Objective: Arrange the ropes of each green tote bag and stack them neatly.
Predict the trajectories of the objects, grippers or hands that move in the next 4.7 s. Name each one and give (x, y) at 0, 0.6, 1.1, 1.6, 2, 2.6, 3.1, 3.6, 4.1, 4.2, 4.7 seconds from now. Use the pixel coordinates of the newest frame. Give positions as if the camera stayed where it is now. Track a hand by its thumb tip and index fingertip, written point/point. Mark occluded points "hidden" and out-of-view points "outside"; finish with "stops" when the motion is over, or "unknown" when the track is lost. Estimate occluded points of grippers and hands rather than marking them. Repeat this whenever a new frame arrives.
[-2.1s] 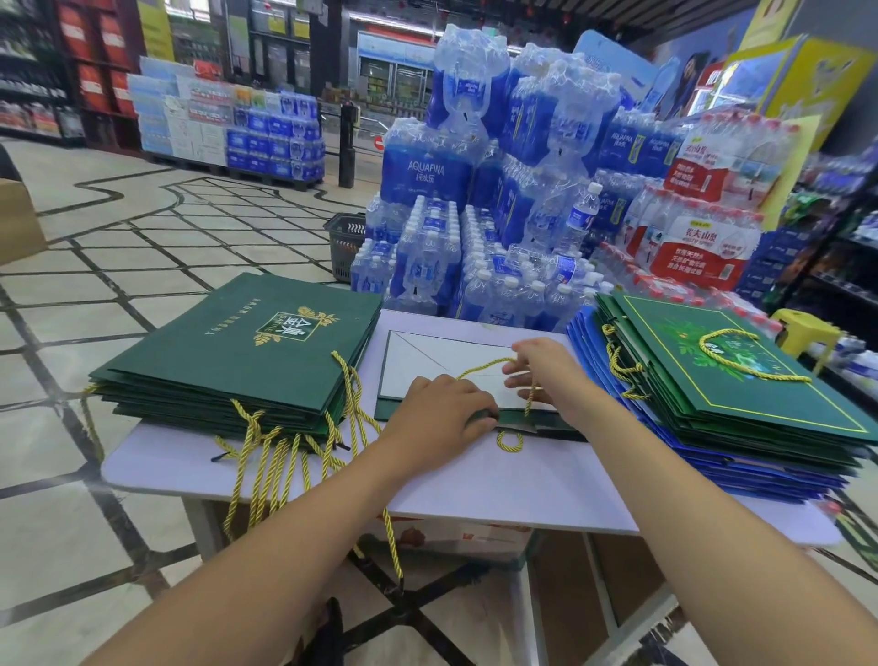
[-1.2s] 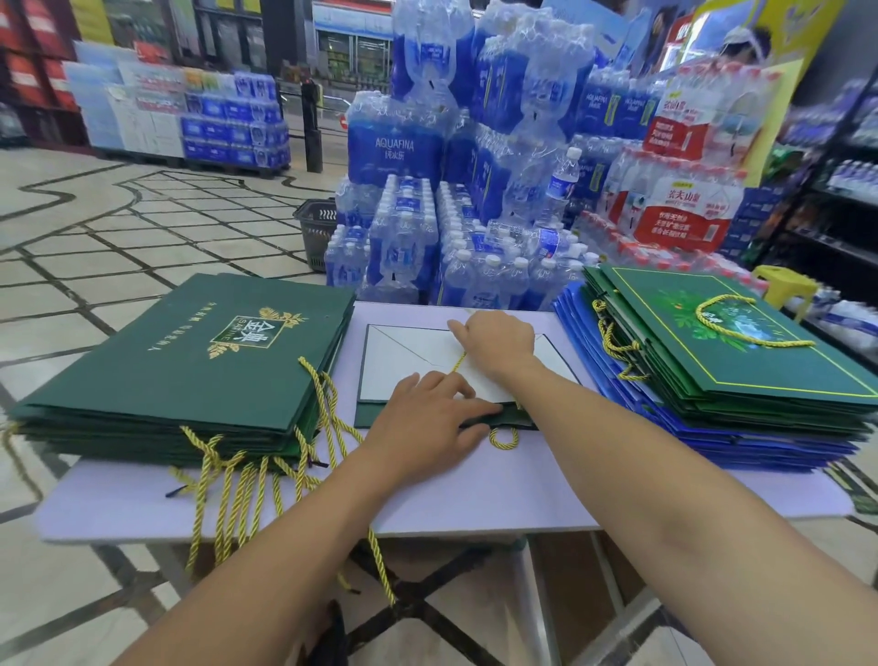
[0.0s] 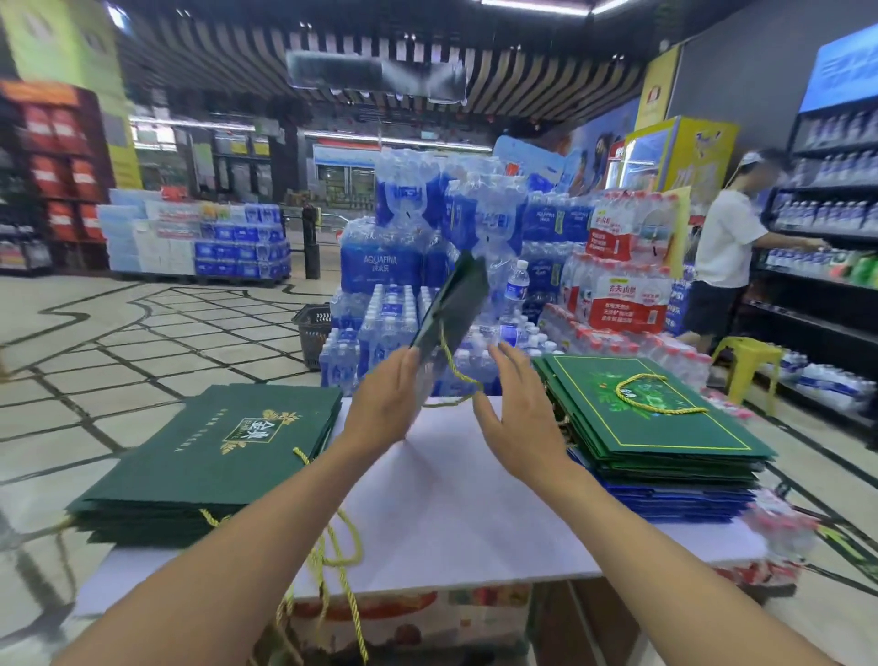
green tote bag with gold ropes: (442, 330) (455, 466) (467, 482) (463, 484) (464, 487) (448, 471) (447, 408) (605, 338) (642, 399) (640, 396) (648, 397)
left hand: (410, 350)/(417, 379) (410, 466)/(413, 468) (372, 432)/(382, 435) (446, 452)/(427, 427) (443, 451)/(426, 427) (408, 483)/(385, 452) (405, 442)/(376, 429) (557, 351)/(556, 350) (602, 396)/(583, 393) (593, 391)/(575, 377) (386, 411)/(378, 375)
right hand: (478, 391)/(494, 346) (460, 485)/(468, 463) (446, 504)/(458, 461) (447, 505)/(457, 462) (444, 506)/(456, 464) (469, 478)/(507, 462) (529, 404)/(494, 366) (658, 334)/(657, 322) (689, 408)/(687, 400) (682, 397)/(679, 386) (494, 405)/(487, 386)

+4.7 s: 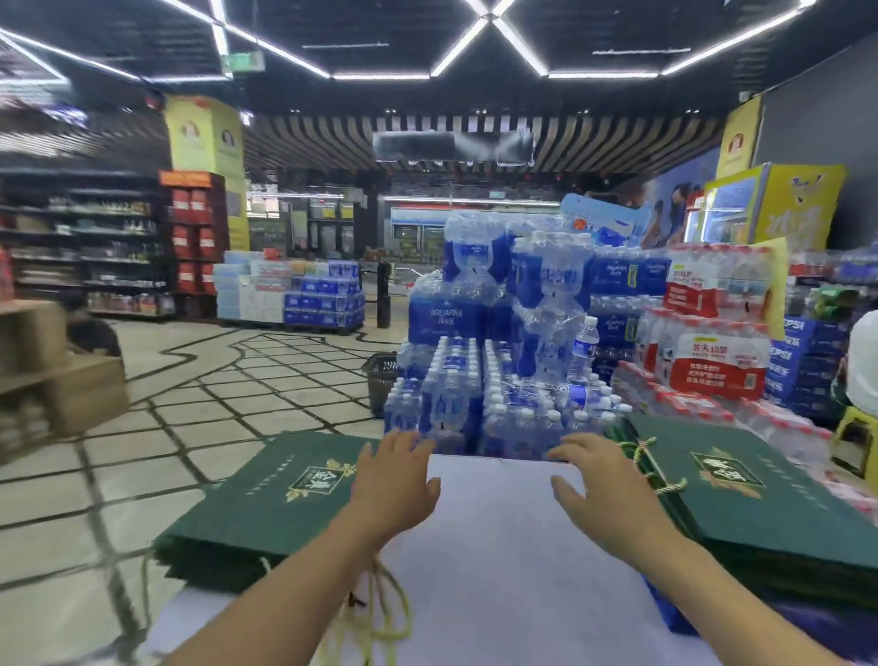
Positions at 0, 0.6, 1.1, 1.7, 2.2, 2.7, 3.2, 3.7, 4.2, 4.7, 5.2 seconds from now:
green tote bag with gold ropes: (281, 488) (346, 487) (493, 518) (492, 520) (493, 519) (493, 522) (490, 524) (494, 523) (491, 521) (496, 519) (494, 514)
left hand: (439, 474)/(432, 435) (396, 503)/(391, 497) (480, 576)/(491, 535) (453, 555)/(502, 554) (504, 553)/(508, 552) (519, 512)/(502, 537) (463, 546)/(485, 517) (518, 575)/(522, 538) (517, 567)/(521, 536) (512, 550)/(519, 544) (500, 524)/(501, 543)
right hand: (553, 477)/(545, 455) (504, 558)/(511, 510) (535, 564)/(522, 530) (539, 569)/(519, 536) (536, 556)/(514, 560) (529, 567)/(533, 578) (558, 534)/(548, 558) (564, 547)/(565, 542) (554, 544)/(543, 527) (536, 546)/(523, 518) (542, 516)/(547, 525)

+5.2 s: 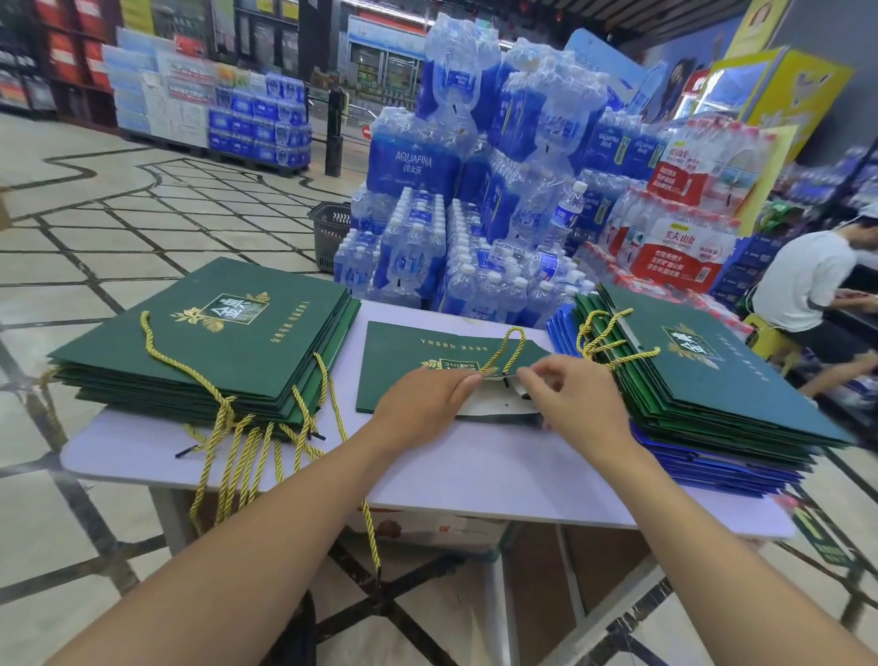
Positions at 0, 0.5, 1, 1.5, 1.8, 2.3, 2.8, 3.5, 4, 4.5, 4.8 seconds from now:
green tote bag with gold ropes: (460, 368) (461, 368) (456, 369) (464, 373) (464, 373) (458, 374) (454, 373) (445, 372) (472, 276) (476, 354) (465, 374)
left hand: (476, 375)/(470, 392) (475, 372)/(465, 396) (476, 383)/(482, 383) (487, 399)/(488, 395) (482, 405)/(491, 400) (480, 405)/(490, 399) (479, 407)/(483, 390) (480, 428)/(477, 369) (467, 252)/(481, 267) (447, 350)/(425, 388) (398, 372)/(418, 363)
right hand: (523, 370)/(526, 379) (505, 389)/(495, 411) (514, 361)/(531, 370) (519, 330)/(514, 336) (464, 320)/(474, 345) (449, 325)/(465, 345) (473, 327)/(482, 347) (544, 362)/(544, 345) (516, 274)/(518, 253) (488, 406)/(483, 365) (479, 409)/(475, 389)

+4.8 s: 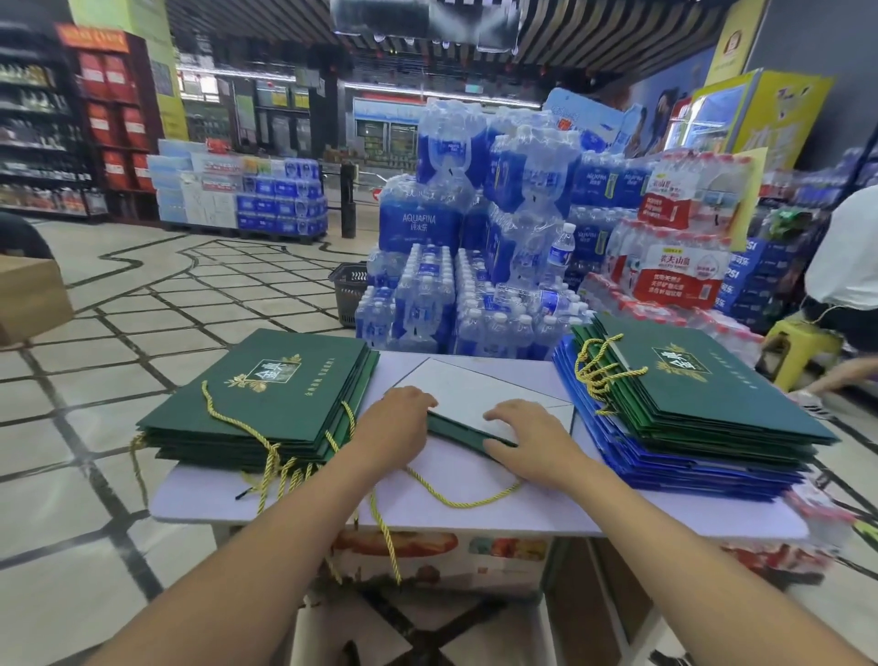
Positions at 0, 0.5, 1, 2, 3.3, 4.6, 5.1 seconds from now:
left hand: (414, 413)/(432, 404) (425, 426)/(442, 428) (445, 442)/(446, 431) (442, 447)/(446, 436) (434, 428)/(435, 433) (428, 419)/(428, 434) (430, 421)/(421, 440)
right hand: (488, 439)/(484, 421) (477, 433)/(479, 436) (485, 428)/(487, 420) (467, 435)/(454, 433) (465, 429)/(459, 417) (432, 446)/(434, 471) (478, 379)/(477, 386)

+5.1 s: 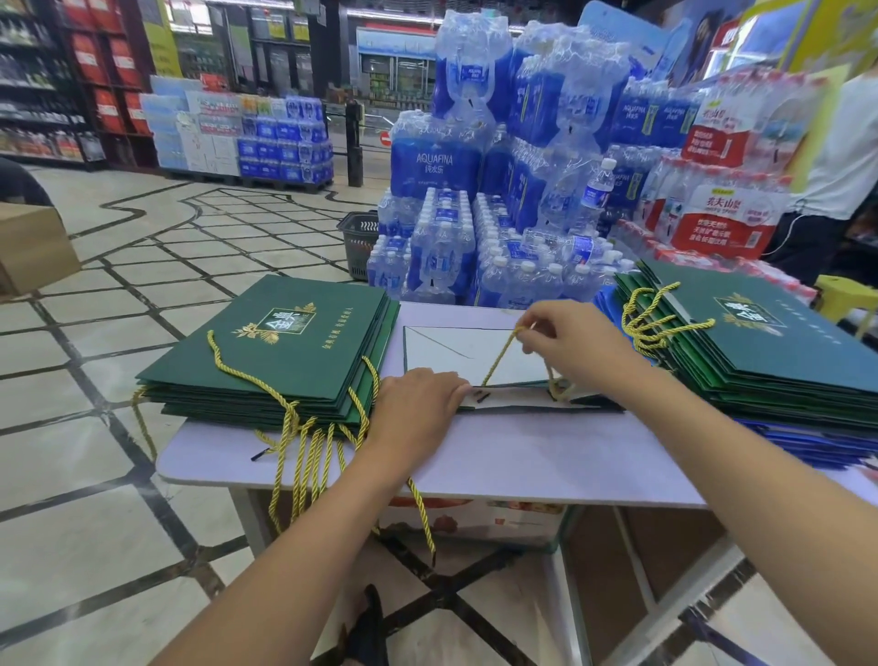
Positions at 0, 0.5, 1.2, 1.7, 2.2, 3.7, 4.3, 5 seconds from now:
green tote bag with gold ropes: (508, 365) (506, 365) (507, 370) (513, 370) (526, 266) (507, 412) (507, 409) (513, 402)
left hand: (462, 378)/(451, 398) (479, 402)/(480, 369) (475, 408)/(481, 377) (480, 395)/(484, 379) (447, 231)/(424, 169) (527, 365)/(542, 351) (490, 377)/(458, 342) (439, 355)/(437, 334)
right hand: (520, 331)/(518, 339) (485, 305)/(513, 336) (489, 317)/(512, 344) (528, 419)/(512, 378) (579, 251)/(582, 260) (509, 433)/(517, 386) (512, 437)/(518, 391) (526, 423)/(534, 382)

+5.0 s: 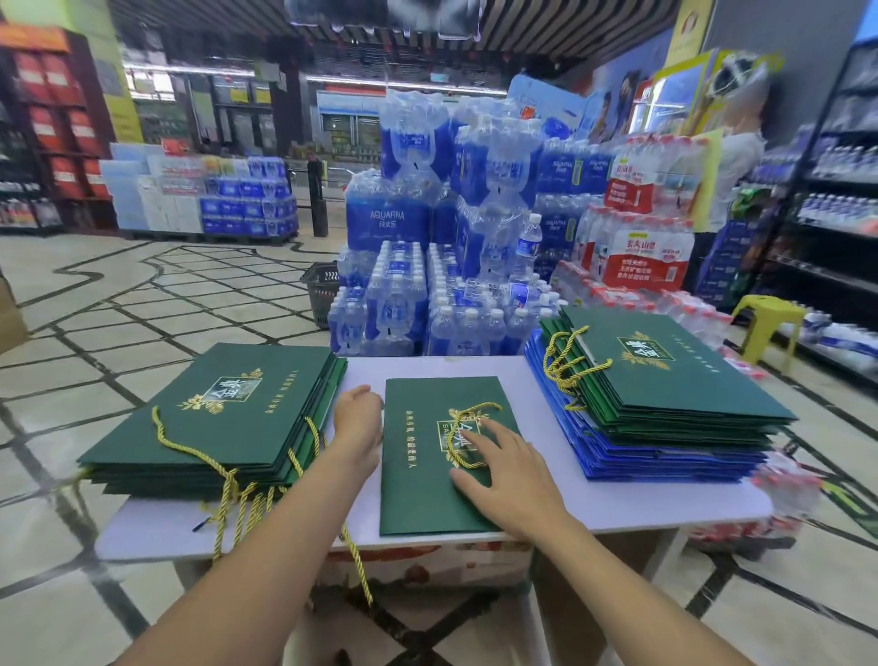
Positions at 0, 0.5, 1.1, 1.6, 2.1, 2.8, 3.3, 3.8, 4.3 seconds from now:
green tote bag with gold ropes: (447, 448) (445, 430) (568, 275) (664, 351) (672, 355) (653, 353) stops
green tote bag with gold ropes: (219, 400) (219, 400) (219, 400) (219, 400) (219, 400) (267, 394) (426, 428) (438, 425) (448, 432)
left hand: (377, 409)/(376, 389) (413, 439)/(414, 399) (528, 294)/(510, 260) (643, 361)/(601, 345) (442, 359)/(445, 333) (352, 402)/(331, 372) (449, 430)/(443, 408) (416, 440)/(421, 442) (405, 449)/(419, 430)
right hand: (455, 467)/(465, 427) (458, 446)/(476, 415) (612, 287)/(642, 258) (703, 368)/(728, 356) (602, 329)/(616, 309) (463, 439)/(468, 417) (523, 444)/(511, 428) (487, 440)/(504, 451) (499, 427)/(469, 412)

